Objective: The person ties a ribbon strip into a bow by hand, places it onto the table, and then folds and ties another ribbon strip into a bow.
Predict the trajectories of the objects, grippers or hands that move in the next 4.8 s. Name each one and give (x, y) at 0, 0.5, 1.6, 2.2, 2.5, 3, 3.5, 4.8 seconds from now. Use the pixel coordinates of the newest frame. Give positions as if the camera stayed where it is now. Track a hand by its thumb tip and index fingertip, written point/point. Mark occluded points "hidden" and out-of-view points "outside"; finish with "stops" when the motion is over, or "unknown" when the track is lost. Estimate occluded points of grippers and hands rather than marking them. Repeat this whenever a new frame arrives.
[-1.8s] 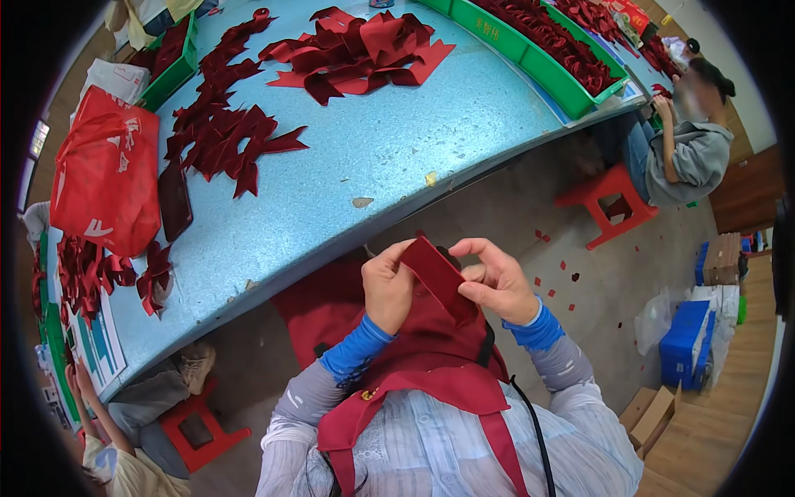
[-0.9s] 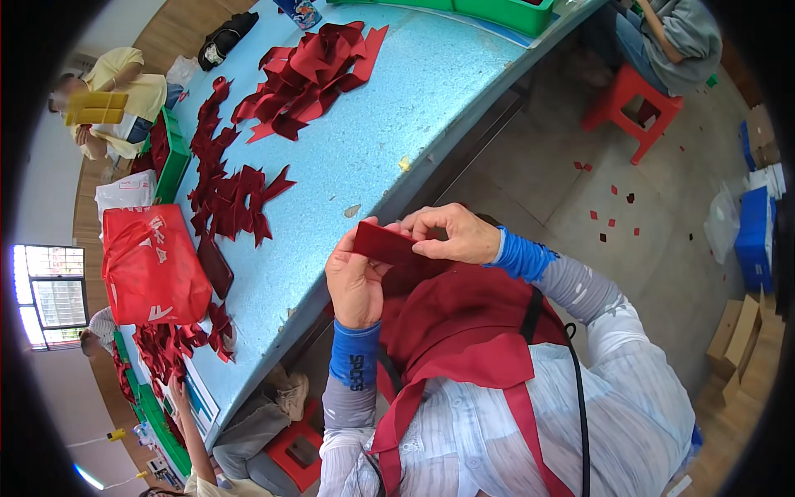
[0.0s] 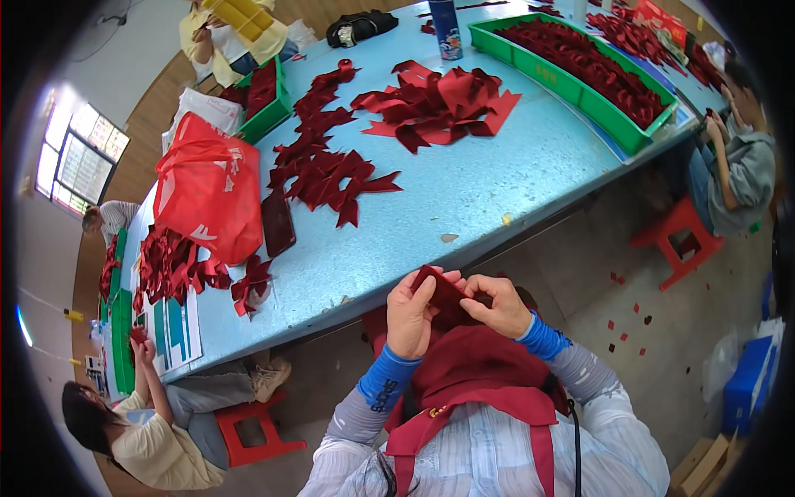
dark red ribbon strip: (445, 296) (440, 302) (445, 324) (441, 324) (454, 315) (437, 317) (441, 316) (433, 316)
left hand: (430, 277)/(441, 269) (413, 290)/(425, 280) (449, 322)/(462, 312) (431, 317)/(446, 305) (440, 314)/(455, 302) (400, 310)/(417, 297) (433, 311)/(443, 298) (411, 305)/(434, 304)
right hand: (464, 303)/(469, 300) (488, 317)/(484, 304) (449, 338)/(450, 337) (444, 340)/(448, 328) (458, 328)/(454, 315) (472, 323)/(470, 320) (501, 296)/(498, 288) (427, 293)/(429, 297)

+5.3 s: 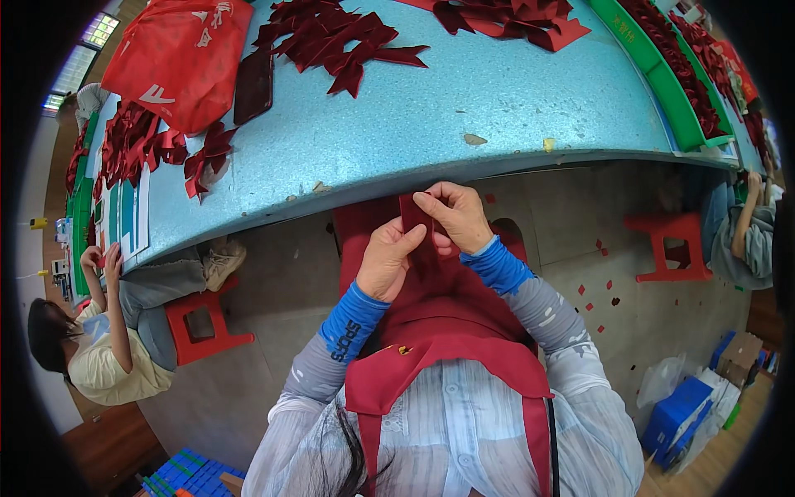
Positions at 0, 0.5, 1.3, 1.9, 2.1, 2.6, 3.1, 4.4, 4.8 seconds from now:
left hand: (423, 226)/(435, 223) (424, 229)/(438, 231) (431, 238)/(446, 249) (433, 236)/(449, 242) (432, 237)/(449, 245) (410, 232)/(425, 222) (422, 238)/(437, 228) (372, 213)/(397, 201) (396, 217)/(416, 203)
right hand: (418, 196)/(420, 202) (416, 207)/(416, 208) (426, 222)/(426, 223) (426, 224)/(425, 224) (425, 224)/(424, 225) (432, 227)/(423, 203) (429, 249)/(423, 239) (476, 252)/(475, 247) (505, 238)/(503, 218)

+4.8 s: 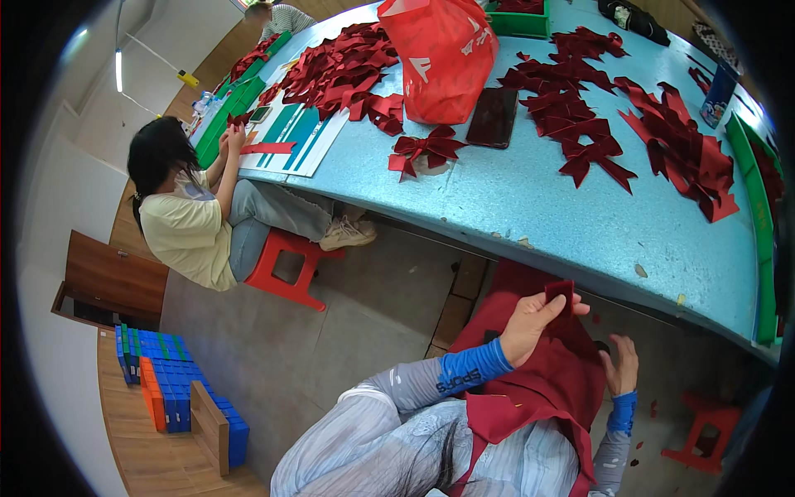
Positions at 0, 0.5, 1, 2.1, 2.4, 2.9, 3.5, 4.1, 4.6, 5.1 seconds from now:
dark red ribbon strip: (564, 313) (572, 325) (569, 323) (563, 330) (561, 331) (560, 330) (560, 330) (559, 330) (560, 328) (552, 336)
left hand: (561, 298)/(577, 295) (572, 322)/(587, 311) (569, 315)/(584, 317) (554, 308)/(568, 316) (554, 312)/(567, 317) (555, 310)/(566, 308) (552, 307)/(567, 312) (557, 316)/(569, 319) (554, 312)/(568, 314) (537, 297)/(551, 299)
right hand: (604, 357)/(611, 340) (564, 342)/(569, 324) (564, 334)/(559, 330) (562, 340)/(555, 342) (559, 340)/(553, 343) unknown

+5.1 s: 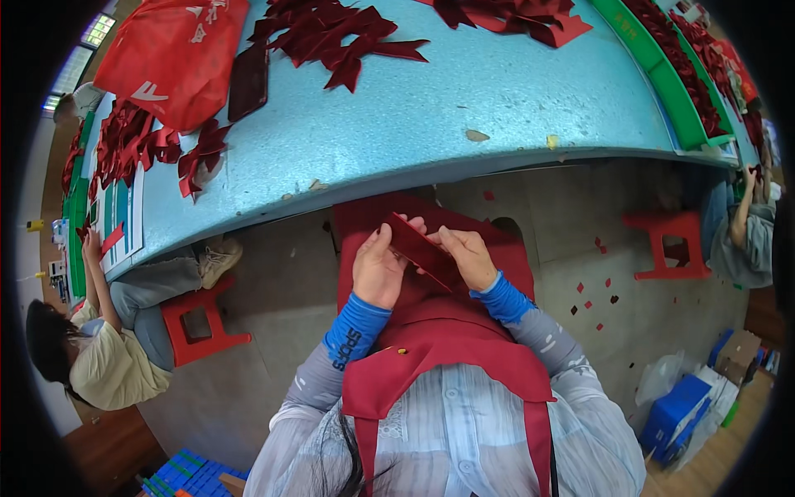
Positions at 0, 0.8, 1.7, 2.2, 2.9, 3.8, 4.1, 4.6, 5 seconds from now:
dark red ribbon strip: (425, 252) (415, 251) (411, 248) (409, 258) (404, 253) (366, 257) (373, 253) (375, 261) (389, 265)
left hand: (382, 224)/(401, 217) (380, 226)/(395, 217) (396, 239)/(398, 227) (394, 256)/(390, 241) (371, 253)/(370, 246) (358, 257)/(356, 254) (365, 255)/(362, 252) (349, 246)/(366, 249) (379, 265)/(381, 257)
right hand: (441, 229)/(421, 242) (424, 256)/(420, 251) (424, 254)/(424, 247) (423, 263)/(424, 251) (443, 226)/(437, 229) (378, 263)/(374, 244) (385, 256)/(388, 248) (393, 256)/(395, 251) (400, 263)/(402, 258)

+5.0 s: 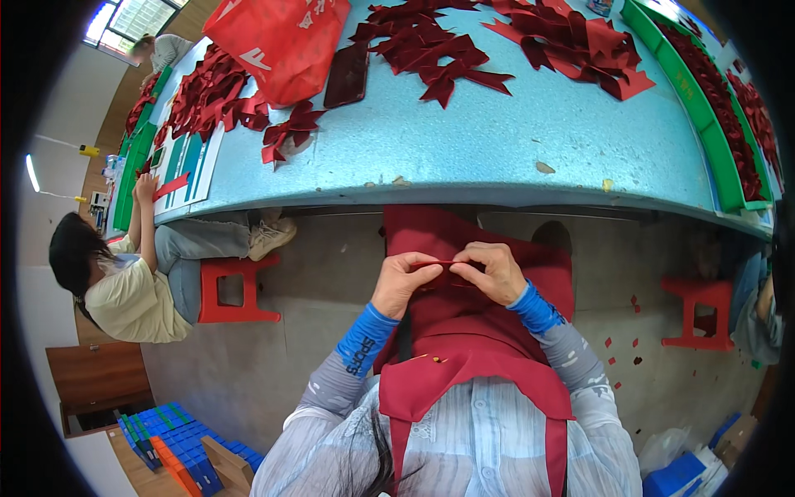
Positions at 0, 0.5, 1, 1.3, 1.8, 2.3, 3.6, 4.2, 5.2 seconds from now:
dark red ribbon strip: (446, 270) (457, 268) (476, 267) (513, 269) (482, 280) (475, 276) (469, 271) (470, 272) (485, 280)
left hand: (436, 267)/(439, 261) (454, 268)/(455, 267) (453, 262)/(452, 264) (473, 266)/(472, 266) (475, 281)/(473, 274) (471, 278)/(471, 276) (465, 270)/(470, 266) (465, 271)/(470, 267) (470, 284)/(474, 279)
right hand: (456, 269)/(459, 265) (467, 266)/(470, 263) (518, 264)/(521, 261) (572, 266)/(573, 255) (478, 294)/(478, 276) (478, 284)/(478, 275) (476, 281)/(477, 273) (480, 279)/(478, 273) (509, 286)/(489, 286)

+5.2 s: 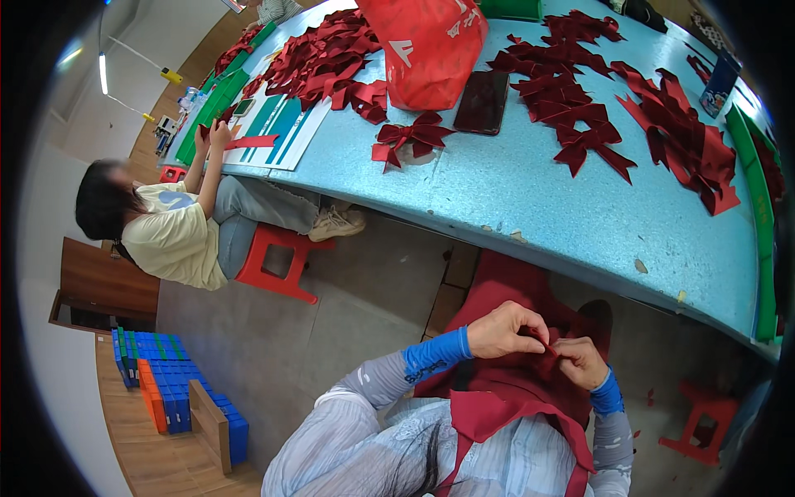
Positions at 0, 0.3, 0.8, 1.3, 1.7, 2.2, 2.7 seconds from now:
right hand: (567, 358)/(550, 353) (566, 357)/(557, 351) (566, 356)/(563, 349) (568, 359)/(567, 351) (566, 357)/(566, 349) (558, 350)/(561, 343) (550, 277)/(550, 262)

